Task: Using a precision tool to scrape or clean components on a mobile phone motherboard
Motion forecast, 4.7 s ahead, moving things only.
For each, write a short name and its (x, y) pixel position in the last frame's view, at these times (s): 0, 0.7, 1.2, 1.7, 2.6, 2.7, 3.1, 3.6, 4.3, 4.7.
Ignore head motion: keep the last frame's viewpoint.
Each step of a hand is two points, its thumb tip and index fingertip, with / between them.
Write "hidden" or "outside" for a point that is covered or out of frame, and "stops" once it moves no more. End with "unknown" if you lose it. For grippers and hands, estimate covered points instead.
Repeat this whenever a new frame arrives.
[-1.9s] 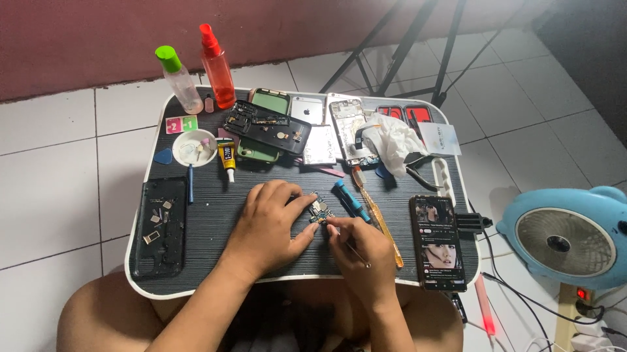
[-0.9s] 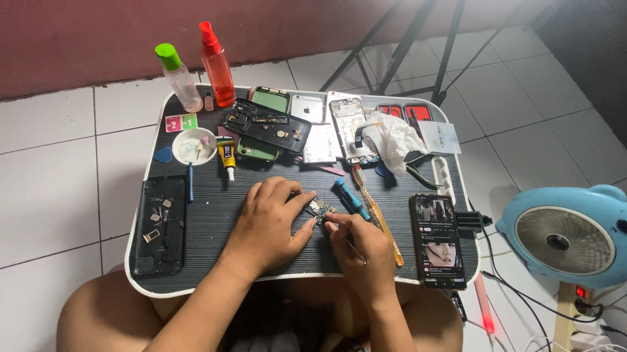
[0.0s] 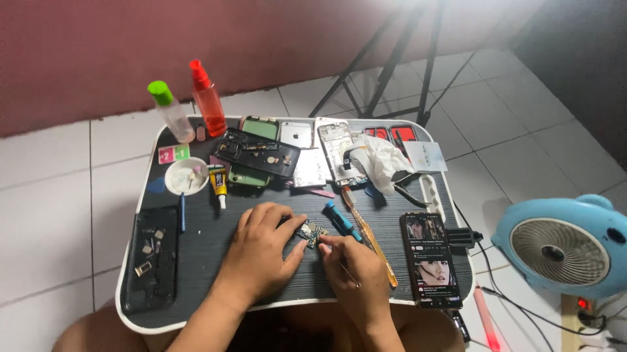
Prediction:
thin metal precision tool: (345, 270) (343, 269) (339, 259) (341, 262) (342, 261) stops

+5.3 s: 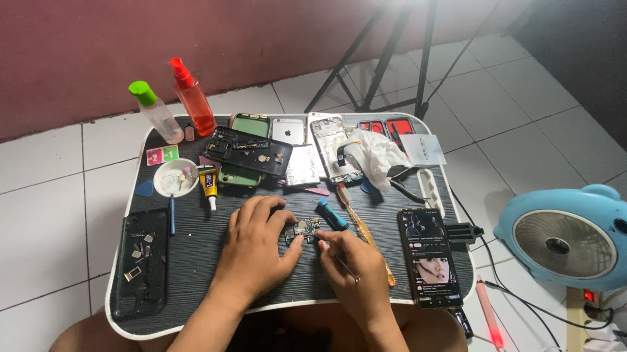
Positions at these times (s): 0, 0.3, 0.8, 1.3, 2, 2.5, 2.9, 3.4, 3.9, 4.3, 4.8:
left hand: (299, 240)/(292, 224) (299, 242)/(292, 225) (298, 241)/(292, 223) (299, 239)/(293, 222) (300, 239)/(299, 212) (301, 237)/(294, 219) (300, 238)/(291, 222) (298, 246)/(309, 216) stops

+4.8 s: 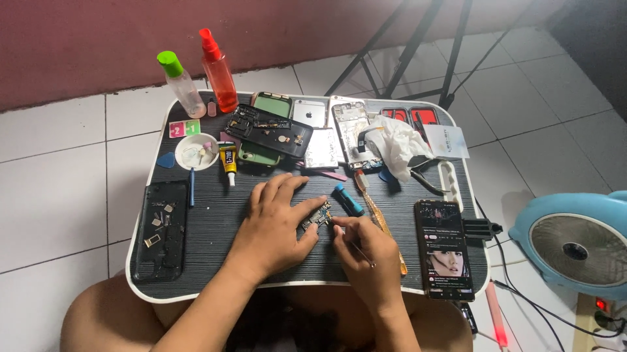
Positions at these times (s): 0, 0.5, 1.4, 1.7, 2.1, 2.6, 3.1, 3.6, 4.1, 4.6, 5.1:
right hand: (336, 231)/(335, 225) (334, 231)/(330, 222) (337, 230)/(334, 226) (341, 229)/(336, 224) (342, 230)/(338, 225) (341, 231)/(342, 236) (340, 230)/(338, 227) (342, 230)/(348, 240) stops

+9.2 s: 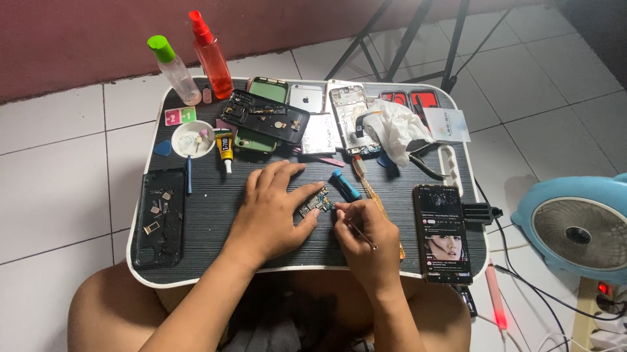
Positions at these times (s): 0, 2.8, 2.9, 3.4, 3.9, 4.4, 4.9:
left hand: (315, 213)/(321, 185) outside (184, 305)/(182, 302) (316, 221)/(326, 177) (316, 220)/(323, 184) stops

